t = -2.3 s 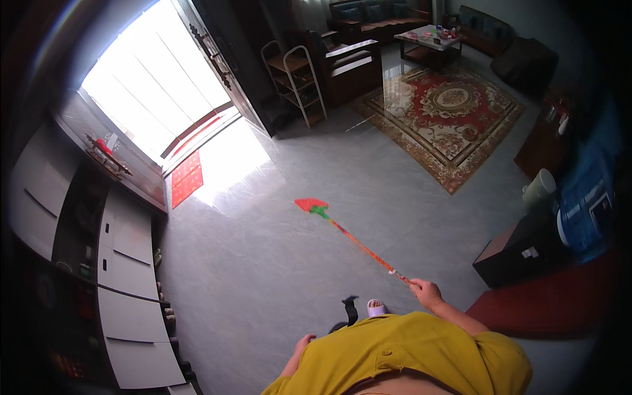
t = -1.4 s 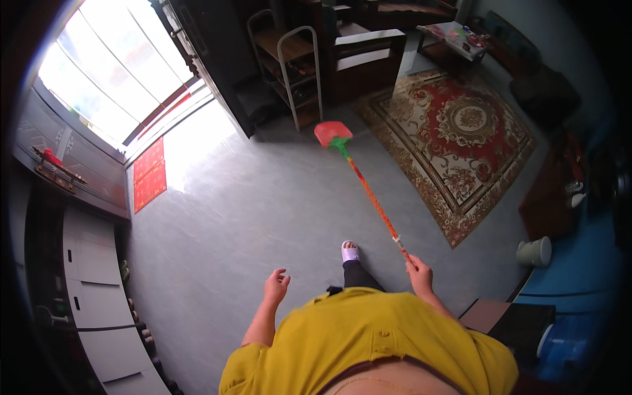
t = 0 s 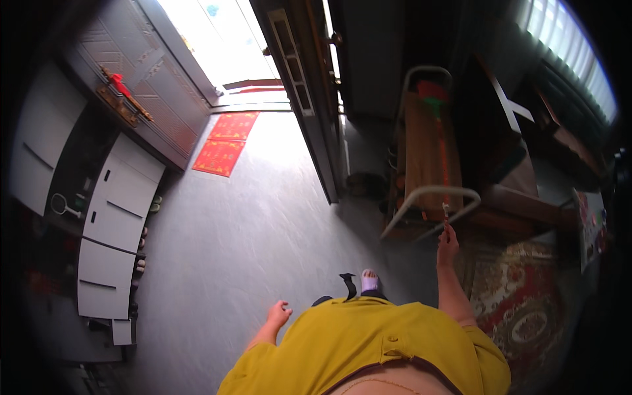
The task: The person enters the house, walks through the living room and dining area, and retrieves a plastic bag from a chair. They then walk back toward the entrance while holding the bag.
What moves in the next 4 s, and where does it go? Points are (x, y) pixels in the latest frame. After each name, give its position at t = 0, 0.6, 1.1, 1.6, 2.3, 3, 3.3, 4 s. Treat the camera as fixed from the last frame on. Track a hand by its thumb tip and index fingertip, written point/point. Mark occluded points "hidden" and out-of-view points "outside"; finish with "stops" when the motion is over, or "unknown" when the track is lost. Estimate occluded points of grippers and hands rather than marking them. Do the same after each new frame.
red fly swatter with long orange handle: (441, 153) (433, 137) (426, 138) (417, 140) stops
left hand: (291, 310)/(286, 303) (303, 307)/(296, 302) (294, 309)/(290, 303) (297, 307)/(292, 302) (304, 300)/(299, 297) stops
right hand: (445, 232)/(446, 225) (443, 190)/(442, 184) (428, 198)/(428, 187) (424, 200)/(426, 190) (425, 199)/(426, 197) (416, 204)/(419, 202) (413, 207)/(417, 206) (416, 252)/(417, 250)

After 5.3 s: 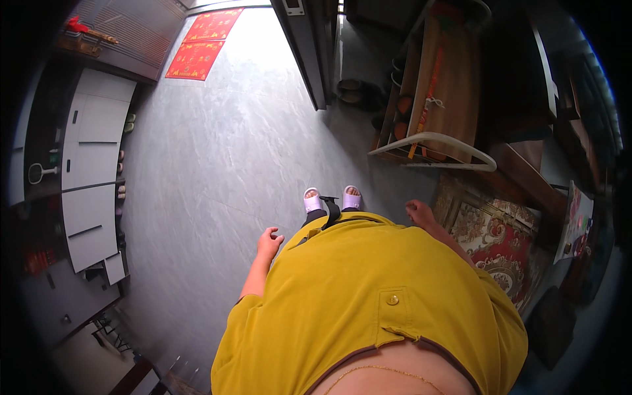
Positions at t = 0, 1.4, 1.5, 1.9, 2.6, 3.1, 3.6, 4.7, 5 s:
dark door leaf with brass handle and lock plate: (311, 44) (311, 44) (311, 44) outside outside (244, 16) stops
left hand: (283, 237)/(276, 230) (355, 34)/(364, 25) (355, 27)/(363, 20) (343, 21)/(347, 14) (295, 43)/(299, 35) (276, 109)/(284, 98) (263, 112)/(279, 100) (291, 114)/(294, 111) (261, 140)/(262, 140)
right hand: (407, 209)/(407, 205) (451, 110)/(456, 118) (451, 111)/(456, 119) (453, 112)/(457, 121) (455, 115)/(459, 122) (457, 117)/(461, 125) (458, 121)/(462, 128) (335, 134)/(337, 137) (315, 164)/(320, 167)

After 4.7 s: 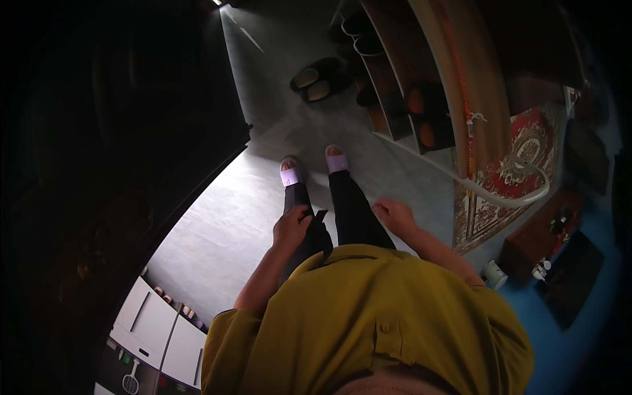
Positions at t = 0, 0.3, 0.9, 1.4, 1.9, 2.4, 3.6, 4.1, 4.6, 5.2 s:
pair of black slip-on shoes: (363, 84) (363, 84) (363, 84) (363, 84) (363, 84) (363, 84) (369, 79) (341, 129) (327, 150) (330, 141)
left hand: (310, 218)/(306, 208) (295, 246)/(292, 240) (292, 270)/(295, 267) (296, 272)/(298, 270) (299, 276)/(300, 275) (298, 211)/(297, 206) (296, 199)/(295, 194) (300, 203)/(300, 198) (300, 215)/(302, 208) (284, 214)/(279, 206)
right hand: (373, 210)/(375, 208) (367, 238)/(370, 232) (376, 252)/(379, 246) (387, 267)/(383, 266) (364, 237)/(366, 236) (359, 117)/(365, 104) (373, 70)/(387, 70) (348, 131)/(352, 130) (333, 152)/(333, 153) (359, 174)/(360, 166)

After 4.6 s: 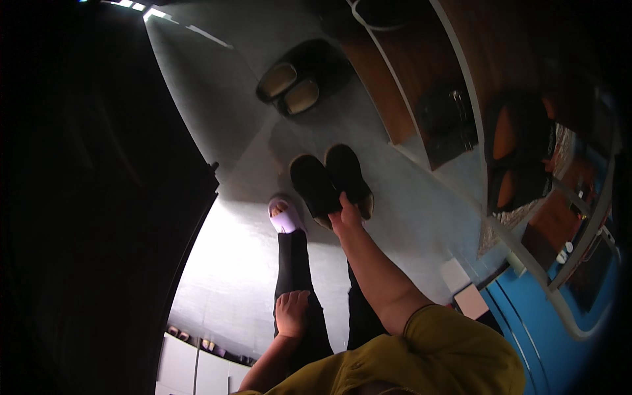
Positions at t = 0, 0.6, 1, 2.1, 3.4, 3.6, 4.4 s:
left hand: (306, 301)/(308, 292) (283, 302)/(274, 292) outside unknown
right hand: (341, 191)/(342, 188) (393, 263)/(395, 249) unknown

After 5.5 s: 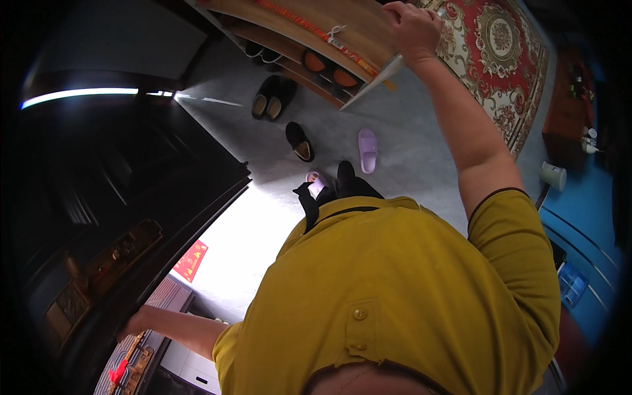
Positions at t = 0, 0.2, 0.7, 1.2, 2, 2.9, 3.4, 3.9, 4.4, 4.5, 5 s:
left hand: (112, 339)/(104, 316) (113, 341)/(107, 318) (109, 315)/(115, 328) (105, 310)/(115, 325) (109, 307)/(119, 329) (116, 313)/(121, 326) (120, 339)/(120, 311) (125, 339)/(109, 313) (141, 308)/(117, 290) (185, 321)/(151, 302) (418, 271)/(433, 264)
right hand: (395, 11)/(394, 13) (392, 10)/(390, 11) (387, 8)/(388, 11) (389, 8)/(391, 12) (393, 10)/(390, 12) (389, 8)/(389, 8) (377, 13)/(378, 12) (371, 118)/(377, 107) (372, 286)/(374, 281) (371, 285)/(372, 281) (396, 300)/(397, 297)

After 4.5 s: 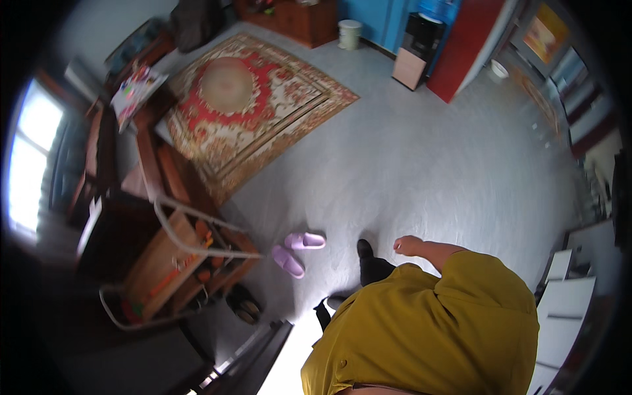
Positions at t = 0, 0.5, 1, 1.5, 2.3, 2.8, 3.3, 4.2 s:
left hand: outside (337, 213)/(329, 197) (329, 171)/(325, 164) (453, 166)/(455, 163) (474, 158)/(472, 155) (516, 179)/(513, 178) (547, 171)/(543, 173) (567, 175)/(565, 174)
right hand: (396, 253)/(395, 250) (430, 221)/(429, 220) (429, 253)/(429, 253) (416, 273)/(414, 274) (503, 240)/(499, 242) (536, 234)/(535, 233) (552, 227)/(550, 227) (574, 216)/(572, 219)

